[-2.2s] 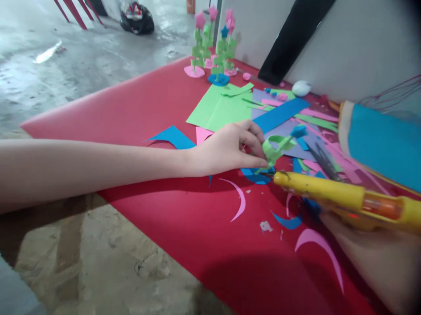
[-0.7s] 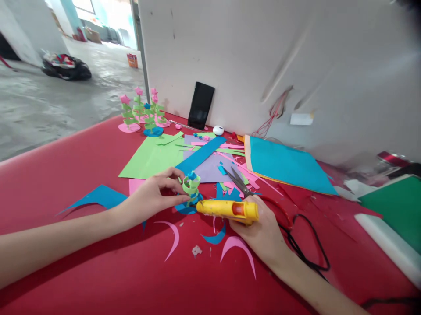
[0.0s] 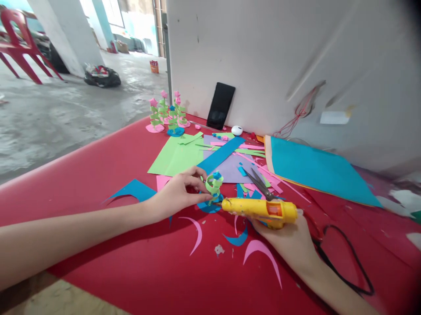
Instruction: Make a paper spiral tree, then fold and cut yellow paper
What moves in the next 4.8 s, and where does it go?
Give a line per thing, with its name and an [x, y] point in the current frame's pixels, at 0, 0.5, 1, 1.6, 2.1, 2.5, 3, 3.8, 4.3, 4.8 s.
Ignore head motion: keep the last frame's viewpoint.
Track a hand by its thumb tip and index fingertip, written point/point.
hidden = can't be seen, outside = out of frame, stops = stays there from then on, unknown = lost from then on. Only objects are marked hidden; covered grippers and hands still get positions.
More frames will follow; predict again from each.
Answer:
yellow hot glue gun: [264, 211] [264, 211] [262, 208] [262, 206] [264, 208] [262, 207] [263, 207] [263, 209] [264, 205] [262, 202]
right hand: [254, 217]/[262, 211] [252, 216]/[262, 212] [249, 215]/[259, 210] [248, 214]/[258, 208] [250, 215]/[259, 210] [250, 215]/[259, 212] [252, 218]/[263, 213] [252, 219]/[264, 213] [249, 222]/[266, 201] [258, 222]/[270, 217]

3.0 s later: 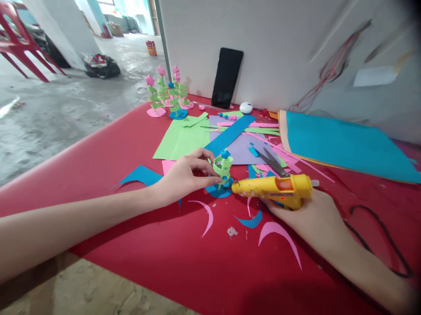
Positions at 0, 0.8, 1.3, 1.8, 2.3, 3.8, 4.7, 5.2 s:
yellow hot glue gun: [278, 188] [277, 190] [280, 186] [277, 183] [318, 179] [337, 223] stops
stack of blue and yellow paper sheets: [342, 144] [342, 144] [342, 144] [342, 144] [342, 144] [340, 140] [337, 140] [366, 114]
right hand: [265, 199]/[278, 195] [266, 201]/[280, 195] [263, 204]/[282, 182] [273, 203]/[287, 198] [344, 197]/[327, 202] [334, 158]/[321, 145] [333, 160]/[318, 148] outside/[404, 105]

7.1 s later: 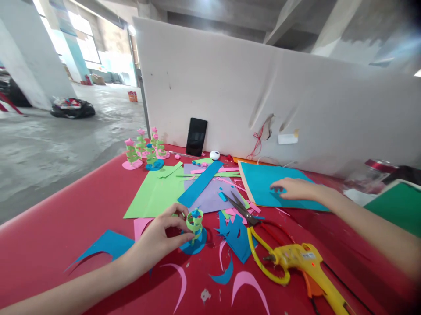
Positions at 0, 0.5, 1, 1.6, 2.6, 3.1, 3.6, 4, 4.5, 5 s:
stack of blue and yellow paper sheets: [280, 186] [276, 189] [276, 189] [276, 189] [275, 176] [276, 170] [276, 170] [273, 169] [270, 165] [280, 165]
right hand: [282, 193]/[270, 189] [236, 162]/[238, 159] [243, 158]/[243, 161] [239, 163]/[240, 164] [290, 187]/[293, 187] [293, 192]/[288, 181] [288, 190]/[273, 177] [286, 190]/[270, 177] [284, 190]/[266, 174] [283, 181]/[273, 175]

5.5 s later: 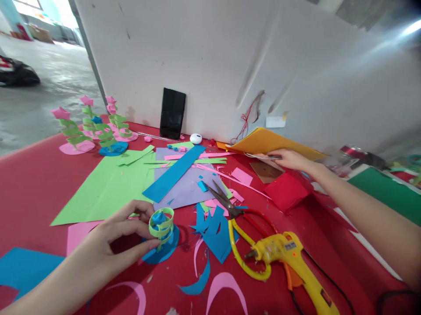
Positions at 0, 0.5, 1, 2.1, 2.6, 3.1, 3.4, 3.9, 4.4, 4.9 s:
yellow hot glue gun: [284, 249] [284, 249] [284, 249] [284, 249] [284, 249] [284, 249] [284, 246] [304, 232] [323, 208] [335, 201]
stack of blue and yellow paper sheets: [270, 143] [262, 155] hidden [270, 169] stops
left hand: [158, 239]/[151, 250] [153, 240]/[145, 246] [154, 236]/[150, 239] [159, 242]/[149, 239] [158, 242]/[150, 243] [160, 242]/[150, 245] [161, 244]/[150, 248] [160, 245]/[151, 247] [159, 243]/[151, 243] [165, 249]/[151, 243]
right hand: [271, 161]/[264, 156] [257, 175]/[256, 160] unknown

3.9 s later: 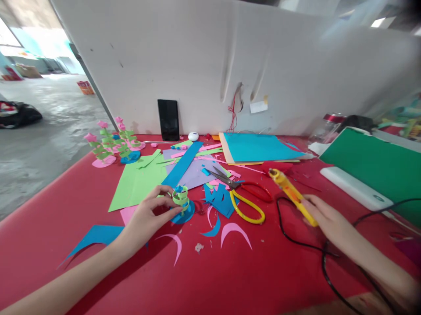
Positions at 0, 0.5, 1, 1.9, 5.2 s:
yellow hot glue gun: [288, 188] [306, 170] [315, 161] [305, 173] [293, 182]
right hand: [302, 201]/[297, 202] [312, 175]/[315, 182] [316, 178]/[321, 170] [310, 183]/[312, 181] unknown

